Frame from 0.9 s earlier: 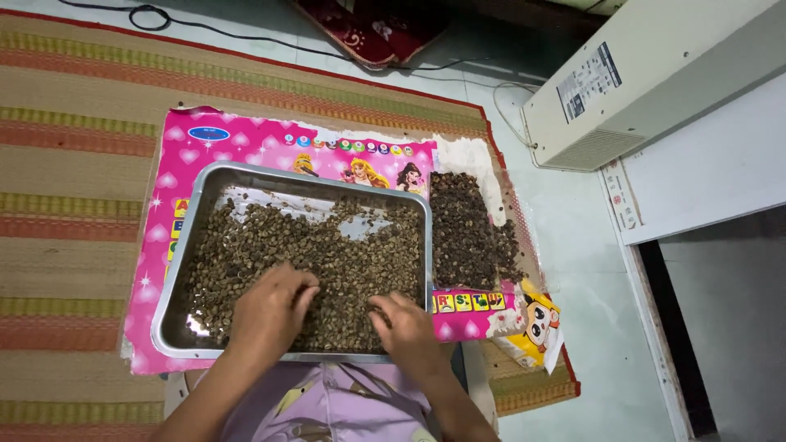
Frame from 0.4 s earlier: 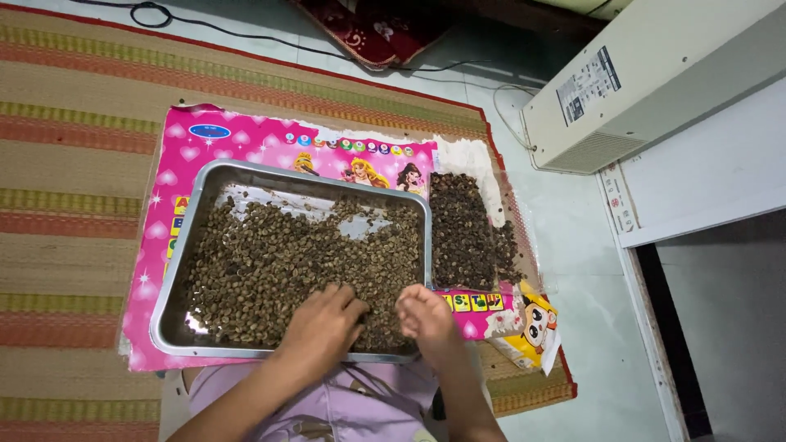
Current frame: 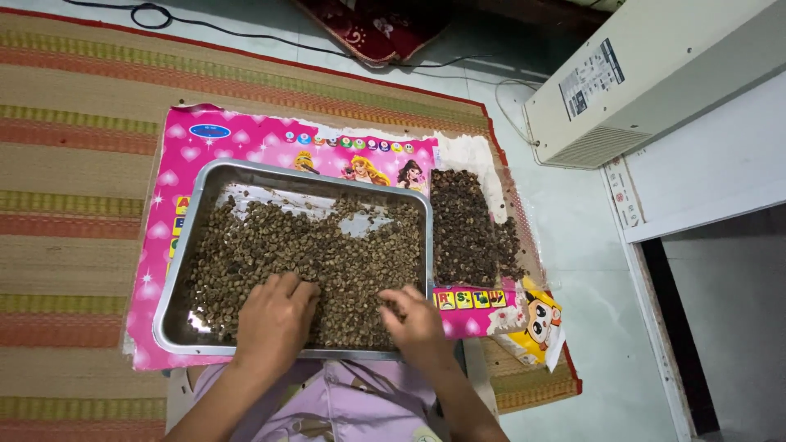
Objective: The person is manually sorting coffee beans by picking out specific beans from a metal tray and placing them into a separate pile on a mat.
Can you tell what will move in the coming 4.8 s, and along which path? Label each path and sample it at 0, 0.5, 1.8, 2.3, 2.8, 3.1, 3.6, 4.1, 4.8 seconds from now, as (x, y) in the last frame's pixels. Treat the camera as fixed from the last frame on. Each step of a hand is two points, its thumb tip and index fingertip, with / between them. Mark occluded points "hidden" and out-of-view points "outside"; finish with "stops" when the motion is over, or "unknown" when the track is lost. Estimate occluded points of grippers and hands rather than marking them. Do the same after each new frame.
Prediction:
small handful of dark coffee beans: hidden hidden hidden hidden (351, 304) (432, 255) hidden hidden hidden
left hand: (309, 296)/(310, 288) (283, 286)/(291, 281) (321, 296)/(320, 284) (261, 268)/(270, 279) (330, 295)/(366, 273) (245, 282)/(284, 266) (220, 311)/(213, 286) (229, 308)/(220, 280) (234, 305)/(225, 283)
right hand: (385, 312)/(380, 296) (413, 292)/(400, 292) (392, 279)/(380, 278) (376, 283)/(363, 282) (376, 273)/(347, 273) (465, 241)/(428, 226) (380, 331)/(400, 280) (307, 304)/(266, 260) (402, 303)/(394, 293)

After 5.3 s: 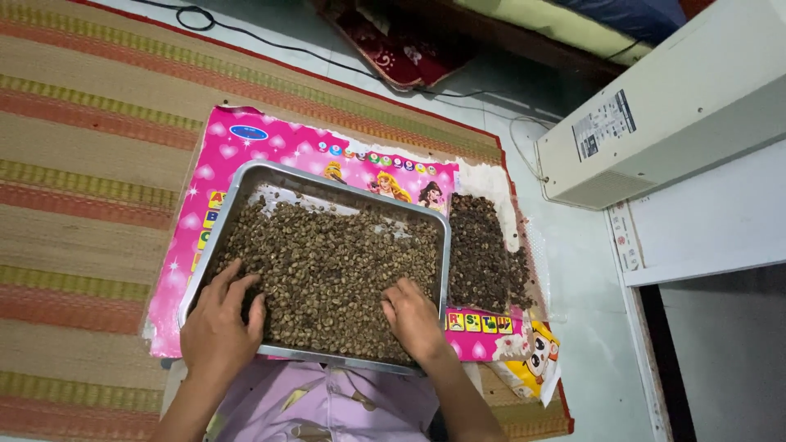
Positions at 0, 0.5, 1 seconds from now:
left hand: (256, 301)/(251, 280) (258, 301)/(253, 280) (264, 384)/(265, 357)
right hand: (388, 304)/(389, 300) (390, 307)/(386, 300) (351, 307)/(352, 307)

